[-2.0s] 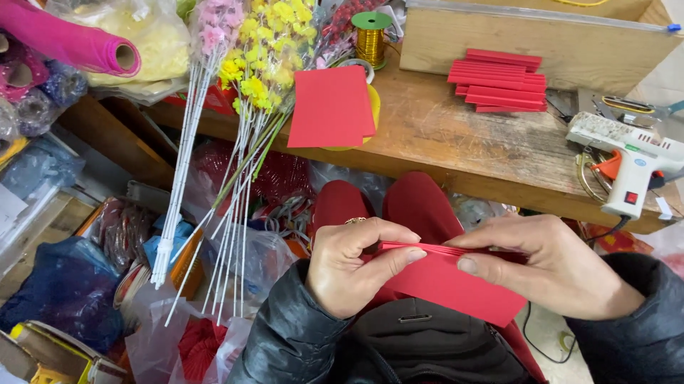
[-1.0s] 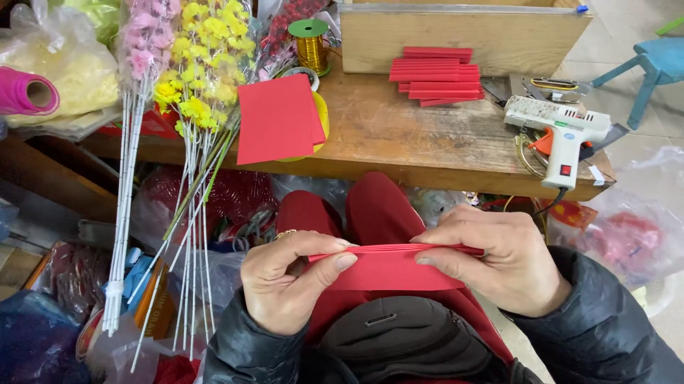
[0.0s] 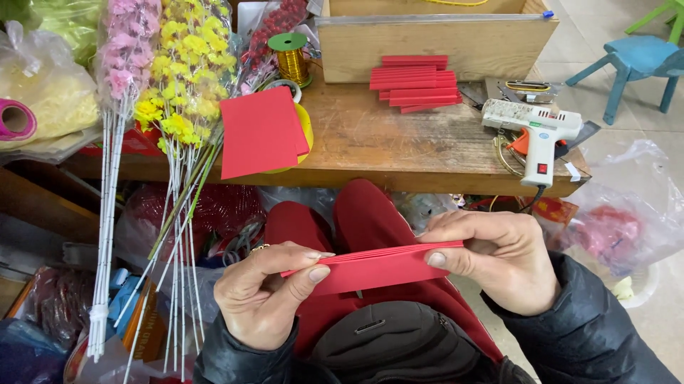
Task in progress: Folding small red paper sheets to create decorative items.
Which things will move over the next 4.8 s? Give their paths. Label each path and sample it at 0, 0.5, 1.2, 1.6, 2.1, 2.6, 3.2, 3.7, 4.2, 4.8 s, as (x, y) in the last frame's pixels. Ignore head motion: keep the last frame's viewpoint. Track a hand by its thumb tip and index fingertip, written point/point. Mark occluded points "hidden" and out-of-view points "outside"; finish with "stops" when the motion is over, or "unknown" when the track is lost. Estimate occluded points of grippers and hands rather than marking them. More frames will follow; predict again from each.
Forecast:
red pleated paper sheet: (372, 268) (374, 260) (375, 266) (380, 276) (466, 216) (400, 272) (320, 208) (368, 209) (367, 225) (372, 258)
left hand: (326, 270)/(314, 261) (326, 257)/(319, 246) (373, 266)/(368, 266) (381, 267)/(370, 264) (276, 246)/(277, 248) (388, 298)/(374, 235) (322, 226)/(318, 210) (341, 235)/(336, 227) (361, 257)/(353, 237) (334, 258)/(333, 245)
right hand: (431, 260)/(424, 241) (434, 247)/(423, 230) (387, 271)/(376, 262) (393, 264)/(385, 260) (518, 191)/(511, 179) (437, 253)/(427, 243) (371, 254)/(362, 227) (394, 226)/(403, 223) (395, 246)/(399, 245) (422, 240)/(404, 236)

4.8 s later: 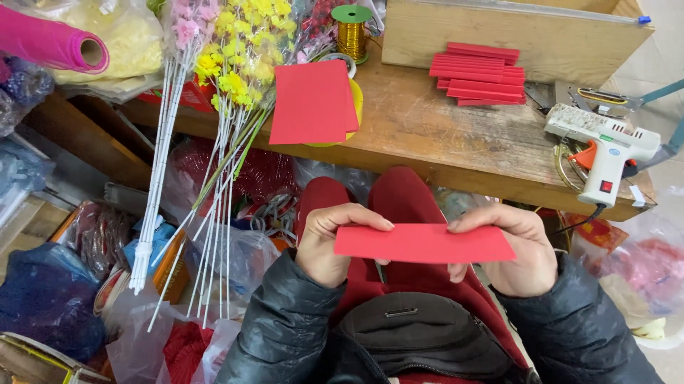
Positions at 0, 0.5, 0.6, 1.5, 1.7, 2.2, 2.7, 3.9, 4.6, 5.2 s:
red pleated paper sheet: (423, 243) (436, 287) (435, 289) (431, 268) (430, 270) (424, 270) (423, 256) (425, 254) (432, 245) (435, 241)
left hand: (386, 237)/(385, 223) (413, 280)/(417, 268) (411, 284)/(417, 268) (408, 253)/(401, 239) (407, 253)/(401, 238) (413, 257)/(410, 243) (406, 250)/(401, 241) (426, 257)/(414, 253) (397, 248)/(389, 247) (377, 243)/(375, 241)
right hand: (478, 234)/(460, 228) (451, 272)/(429, 242) (452, 273)/(430, 250) (450, 266)/(437, 246) (450, 266)/(435, 248) (440, 263)/(424, 249) (454, 259)/(453, 241) (434, 263)/(422, 250) (484, 236)/(476, 224) (494, 236)/(488, 221)

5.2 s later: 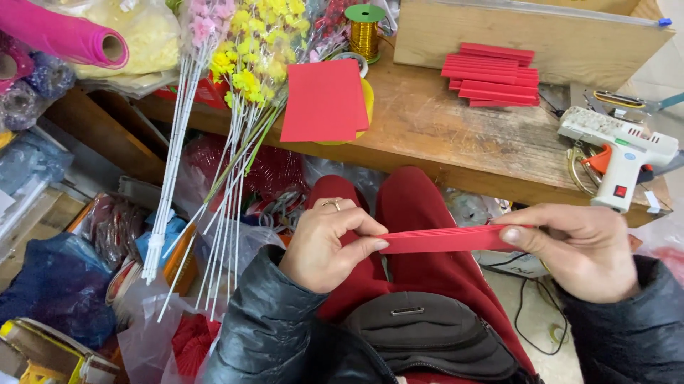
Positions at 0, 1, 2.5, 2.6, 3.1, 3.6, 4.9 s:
red pleated paper sheet: (445, 240) (424, 200) (444, 275) (440, 278) (439, 242) (435, 251) (415, 237)
left hand: (386, 240)/(384, 238) (405, 208)/(392, 196) (422, 280)/(427, 266) (426, 286)/(429, 267) (398, 247)/(405, 195) (412, 232)/(403, 221) (378, 216)/(368, 211)
right hand: (505, 236)/(499, 221) (445, 221)/(450, 217) (460, 280)/(442, 237) (452, 279)/(436, 248) (453, 246)/(446, 232) (449, 255)/(442, 239) (465, 256)/(461, 251)

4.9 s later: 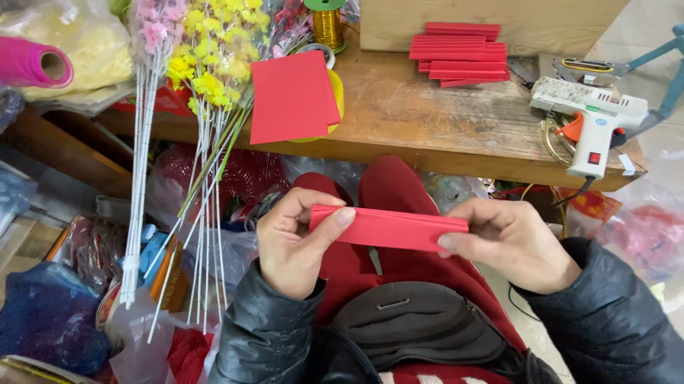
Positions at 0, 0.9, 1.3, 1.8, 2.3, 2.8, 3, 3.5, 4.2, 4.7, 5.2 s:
red pleated paper sheet: (389, 229) (409, 250) (406, 261) (404, 272) (404, 280) (496, 183) (486, 213) (376, 195) (403, 212) (399, 225) (408, 262)
left hand: (348, 212)/(337, 209) (415, 248)/(413, 242) (411, 245)/(409, 248) (420, 244)/(415, 254) (420, 241)/(418, 246) (404, 244)/(402, 245) (386, 222)/(385, 214) (367, 202)/(358, 189) (391, 229)/(382, 216) (371, 233)/(370, 220) (390, 272)/(394, 263)
right hand: (443, 242)/(439, 237) (419, 245)/(425, 229) (429, 225)/(425, 223) (424, 215)/(422, 240) (422, 209)/(421, 233) (564, 115)/(555, 130) (528, 138)/(522, 145) (408, 226)/(402, 182) (414, 226)/(420, 214) (447, 225)/(436, 222) (426, 264)/(407, 243)

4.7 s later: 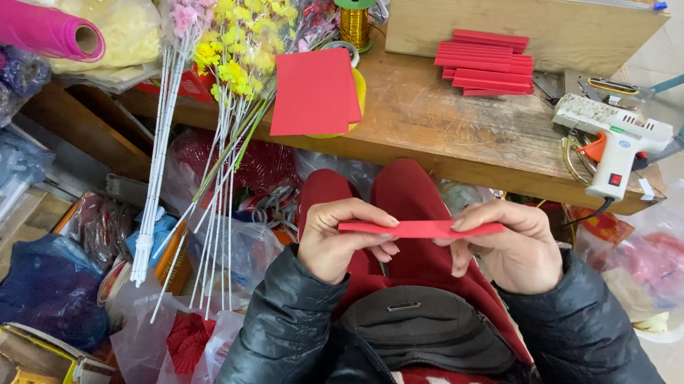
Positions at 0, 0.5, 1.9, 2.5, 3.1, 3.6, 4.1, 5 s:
red pleated paper sheet: (420, 229) (429, 268) (423, 241) (420, 246) (420, 249) (439, 278) (432, 282) (416, 224)
left hand: (391, 235)/(391, 222) (412, 276)/(417, 267) (401, 236)/(393, 229) (407, 242)/(401, 234) (400, 231)/(391, 225) (399, 230)/(402, 233) (407, 233)/(402, 230) (373, 196)/(368, 201)
right hand: (470, 235)/(459, 230) (446, 272)/(426, 249) (442, 251)/(435, 232) (428, 251)/(418, 243) (428, 252)/(421, 242) (415, 254)/(410, 256) (413, 260)/(408, 258) (455, 258)/(460, 198)

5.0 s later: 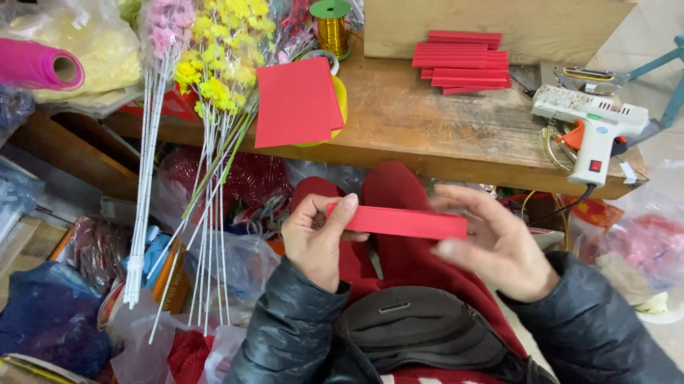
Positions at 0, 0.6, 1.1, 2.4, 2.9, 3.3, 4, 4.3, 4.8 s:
red pleated paper sheet: (398, 222) (407, 208) (374, 207) (400, 225) (399, 232) (394, 242) (407, 258) (407, 245) (406, 245)
left hand: (353, 198)/(349, 204) (383, 229)/(357, 184) (375, 208)/(366, 199) (384, 235)/(379, 220) (380, 236)/(377, 220) (365, 245)/(365, 245) (386, 263)/(397, 262) (402, 272)/(385, 211) (388, 250)/(384, 235)
right hand: (437, 253)/(438, 194) (437, 219)/(438, 206) (409, 228)/(410, 164) (423, 232)/(422, 223) (432, 235)/(431, 227) (451, 250)/(436, 249) (416, 268)/(406, 271) (413, 256)/(409, 262) (415, 262)/(405, 255)

